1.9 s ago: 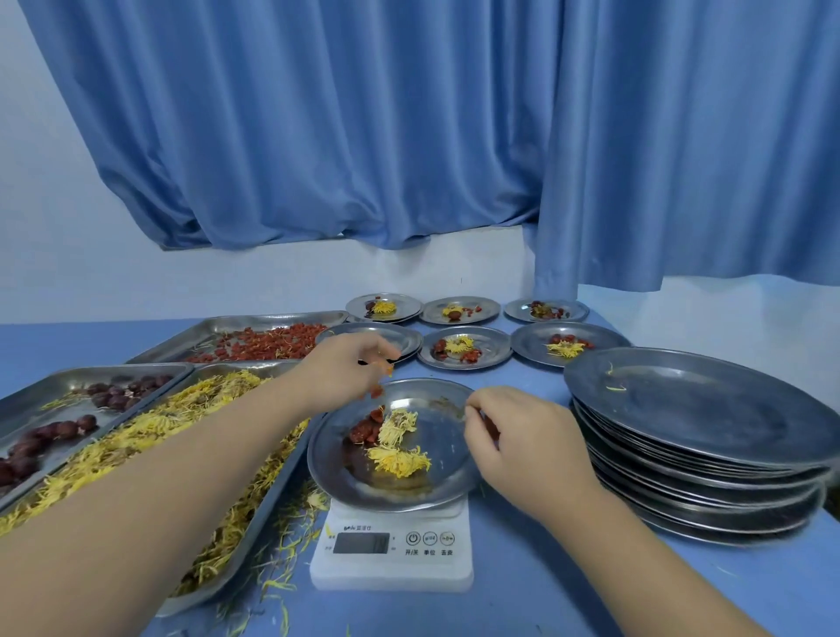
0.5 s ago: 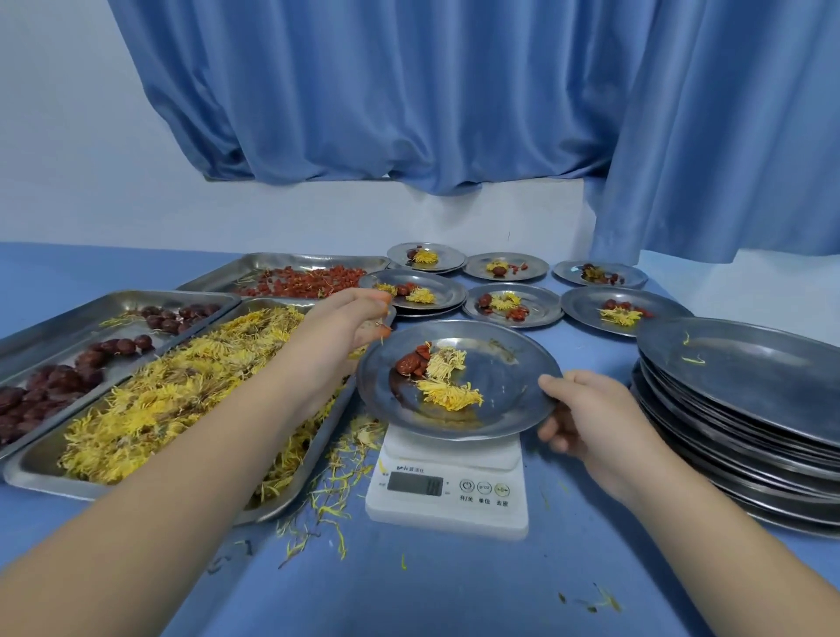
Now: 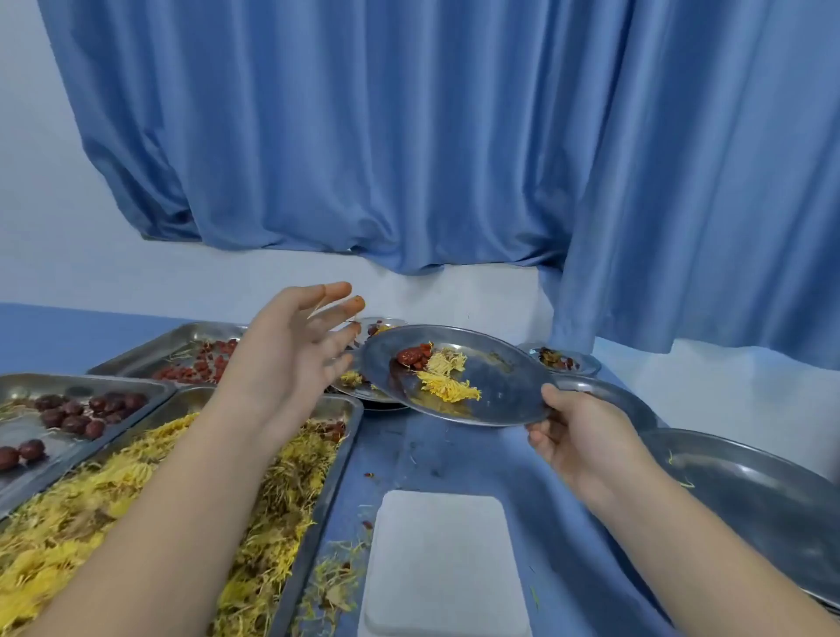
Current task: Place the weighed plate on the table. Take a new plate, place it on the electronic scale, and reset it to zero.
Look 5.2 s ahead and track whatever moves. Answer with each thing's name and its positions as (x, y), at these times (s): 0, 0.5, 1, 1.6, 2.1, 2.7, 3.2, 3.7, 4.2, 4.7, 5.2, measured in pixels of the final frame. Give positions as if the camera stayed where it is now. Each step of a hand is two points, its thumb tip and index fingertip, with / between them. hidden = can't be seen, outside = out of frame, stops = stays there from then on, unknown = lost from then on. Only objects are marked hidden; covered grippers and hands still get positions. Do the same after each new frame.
round steel plate: (455, 376) (479, 307) (469, 331) (463, 340) (454, 338) (467, 344) stops
round steel plate: (748, 506) (748, 506) (748, 506) (748, 506) (748, 506) (748, 506) (748, 506) (766, 510) (752, 497) (660, 464) (464, 529)
left hand: (327, 290)/(355, 287) (310, 304)/(343, 297) (282, 309)/(331, 297) (283, 319)/(333, 296) (284, 312)/(334, 296) (379, 313)/(428, 302) (435, 395)/(488, 402) (327, 435)/(366, 424) (320, 455)/(359, 437) (307, 452)/(339, 443) (246, 450)/(279, 438)
right hand: (534, 390)/(525, 387) (533, 331)/(529, 322) (499, 348)/(503, 340) (482, 346)/(486, 347) (478, 344)/(479, 342) (538, 382)/(532, 383) (737, 531)/(711, 499) (793, 570)/(813, 589) (785, 549)/(780, 554) (773, 550)/(784, 562) (551, 618)/(530, 630)

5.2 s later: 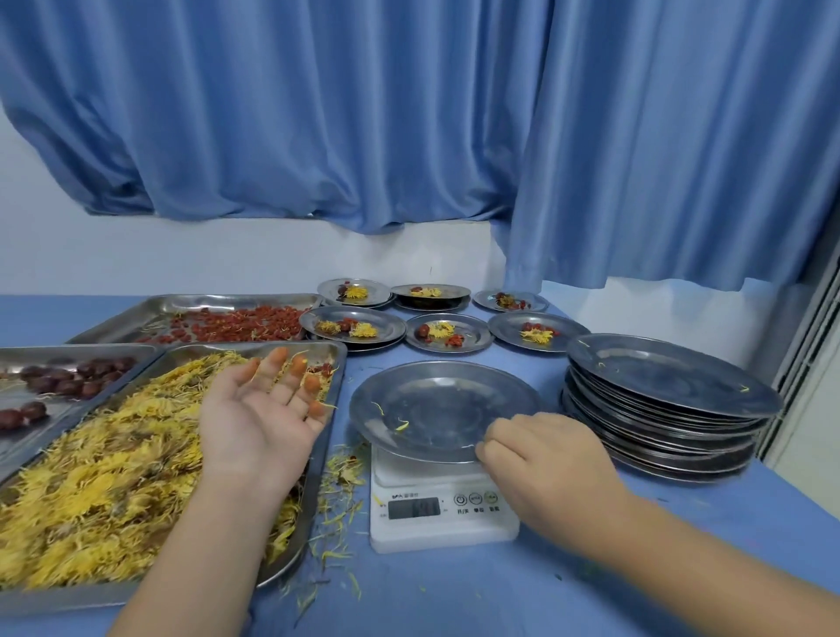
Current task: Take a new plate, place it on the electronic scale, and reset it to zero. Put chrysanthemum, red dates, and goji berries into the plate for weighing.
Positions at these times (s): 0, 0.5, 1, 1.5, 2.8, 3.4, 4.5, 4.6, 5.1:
pinch of yellow chrysanthemum: hidden hidden hidden hidden hidden hidden (234, 402) (236, 407) (425, 407)
left hand: (266, 360)/(291, 350) (269, 359)/(294, 350) (279, 365)/(301, 351) (282, 359)/(310, 353) (259, 397)/(276, 368) (235, 365)/(269, 362) (255, 373)/(231, 391) (259, 383)/(241, 406) (426, 384)/(416, 399)
right hand: (514, 452)/(500, 460) (477, 483)/(483, 484) (497, 539)/(493, 495) (483, 542)/(503, 509) (500, 424)/(524, 457) (501, 422)/(520, 455) (502, 418)/(521, 456) (502, 420)/(523, 458) (508, 411)/(527, 448)

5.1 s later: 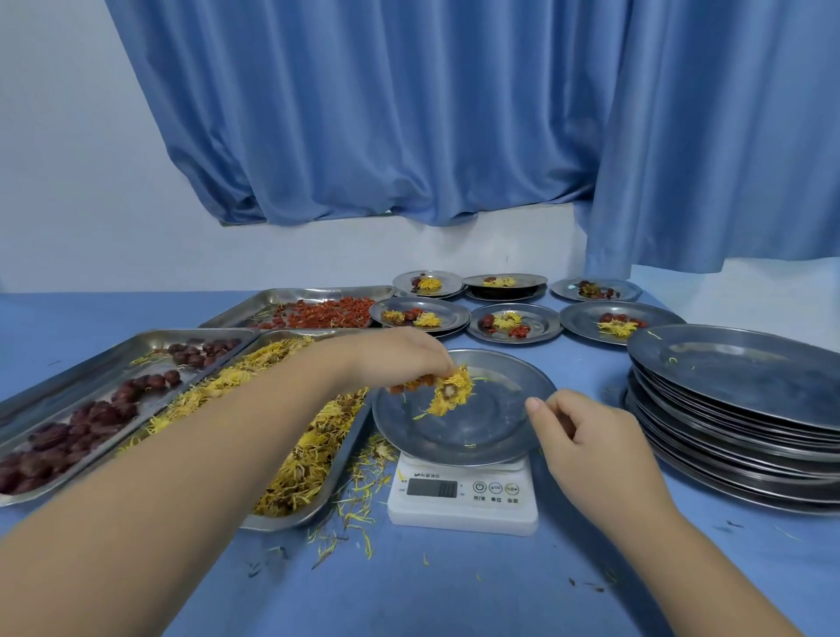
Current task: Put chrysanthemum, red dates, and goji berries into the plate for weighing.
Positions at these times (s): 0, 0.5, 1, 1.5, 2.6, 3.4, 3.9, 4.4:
pinch of yellow chrysanthemum: (446, 391) (471, 410) (460, 404) stops
dried red date: hidden hidden hidden hidden hidden (419, 405) (438, 423) (438, 423)
left hand: (451, 369)/(440, 384) (461, 364)/(445, 376) (433, 337)/(439, 356) (228, 321)/(239, 332) (136, 397)/(154, 390) (413, 392)/(423, 388) (378, 343)/(383, 345) (318, 305)/(320, 312)
right hand: (531, 402)/(551, 442) (524, 401)/(545, 442) (522, 413)/(545, 452) (338, 423)/(343, 438) (334, 433)/(339, 446) (510, 340)/(489, 349) (461, 318)/(453, 326) (443, 290)/(440, 297)

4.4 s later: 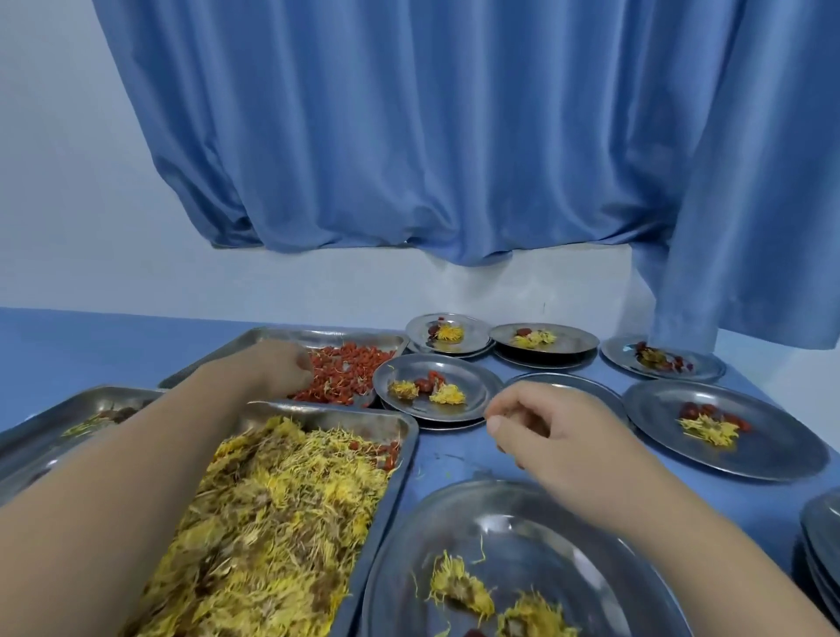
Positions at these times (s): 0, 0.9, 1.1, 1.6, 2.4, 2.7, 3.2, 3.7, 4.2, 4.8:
pinch of goji berries: hidden hidden hidden hidden (341, 369) (389, 371) (509, 498) (495, 531) (513, 526) (512, 573)
left hand: (306, 374)/(308, 381) (332, 394)/(346, 403) (329, 391)/(341, 389) (328, 377)/(343, 374) (333, 384)/(341, 379) (389, 389)/(393, 377) (501, 503)/(540, 496) (498, 510)/(527, 514) (488, 499)/(522, 527) (502, 526)/(530, 515)
right hand: (488, 416)/(482, 428) (522, 411)/(530, 439) (522, 410)/(531, 441) (522, 413)/(533, 444) (523, 413)/(533, 439) (512, 412)/(521, 441) (544, 384)/(547, 418) (667, 574)/(696, 636) outside outside

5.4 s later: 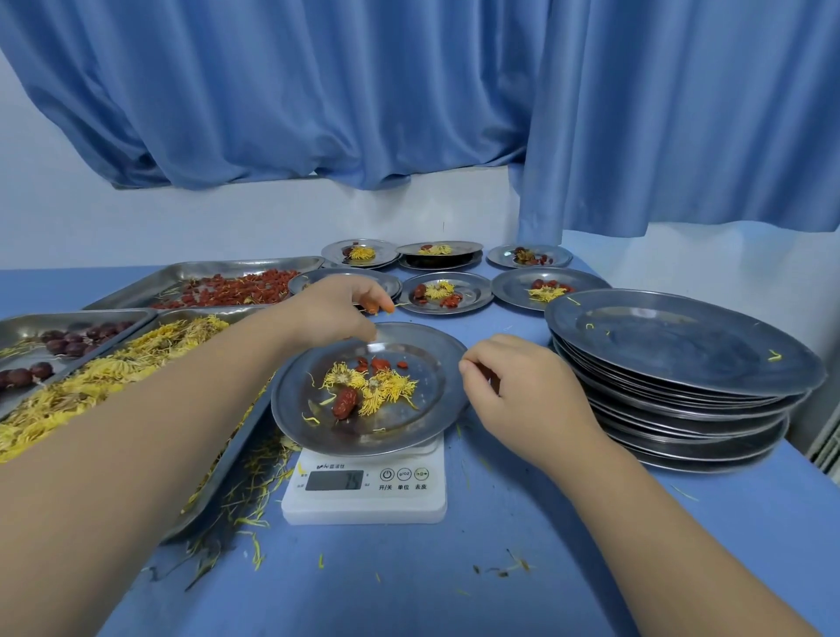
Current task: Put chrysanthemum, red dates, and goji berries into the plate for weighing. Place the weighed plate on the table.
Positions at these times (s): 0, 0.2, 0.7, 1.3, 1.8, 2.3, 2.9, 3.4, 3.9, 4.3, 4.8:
round steel plate: (373, 387) (373, 387) (373, 387) (373, 387) (388, 386) (395, 380) (427, 275) (449, 280) (434, 283) stops
left hand: (378, 333)/(396, 310) (373, 320)/(384, 303) (364, 345)/(383, 321) (339, 320)/(349, 301) (272, 331)/(286, 321) (259, 319)/(281, 305) (192, 295)/(239, 282) (173, 298)/(222, 282) (191, 294)/(238, 280) (249, 312)/(301, 303) (309, 331)/(335, 335)
right hand: (468, 361)/(470, 379) (464, 362)/(466, 380) (459, 366)/(460, 383) (460, 363)/(461, 383) (470, 362)/(505, 404) (468, 389)/(464, 393) (467, 297)/(463, 293) (472, 298)/(480, 292) (456, 304)/(461, 299) (436, 274)/(436, 275) (567, 348)/(586, 358)

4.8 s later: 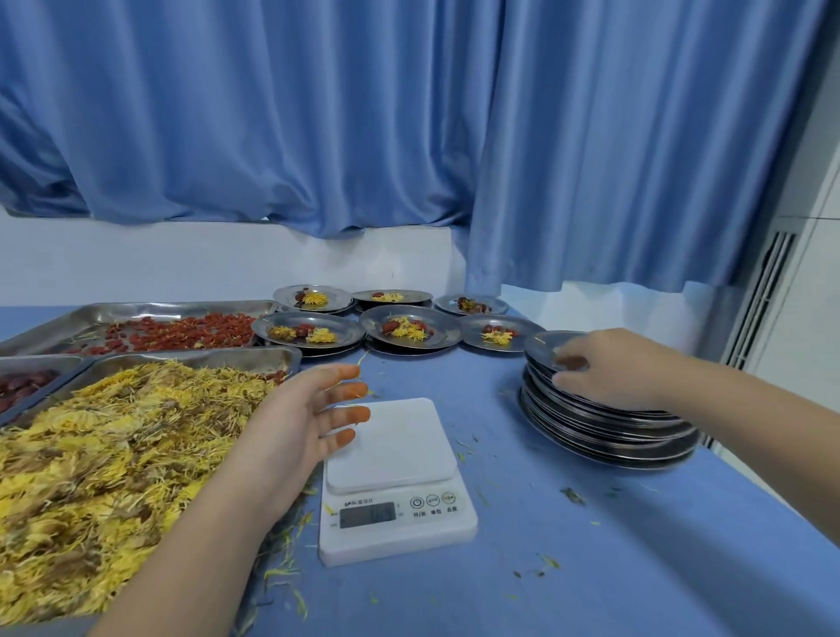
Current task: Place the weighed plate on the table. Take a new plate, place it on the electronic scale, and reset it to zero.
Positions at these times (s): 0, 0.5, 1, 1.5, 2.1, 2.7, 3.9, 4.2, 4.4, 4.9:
round steel plate: (606, 370) (606, 350) (516, 327) (398, 415) stops
pinch of yellow chrysanthemum: hidden hidden hidden hidden hidden hidden hidden hidden (104, 382) (108, 364)
left hand: (340, 367)/(363, 370) (332, 368)/(356, 370) (307, 357)/(318, 351) (269, 348)/(279, 344) (276, 355)/(284, 350) (276, 357)/(283, 353) (326, 389)/(335, 369) (182, 339)/(193, 332) (66, 388)/(106, 363) (108, 359)/(102, 354)
right hand: (555, 375)/(571, 383) (592, 344)/(594, 355) (541, 358)/(554, 369) (447, 463)/(441, 469) (469, 473)/(490, 490) (458, 534)/(448, 503) (463, 457)/(514, 487) (428, 408)/(471, 432) (415, 438)/(457, 461) (425, 426)/(468, 449)

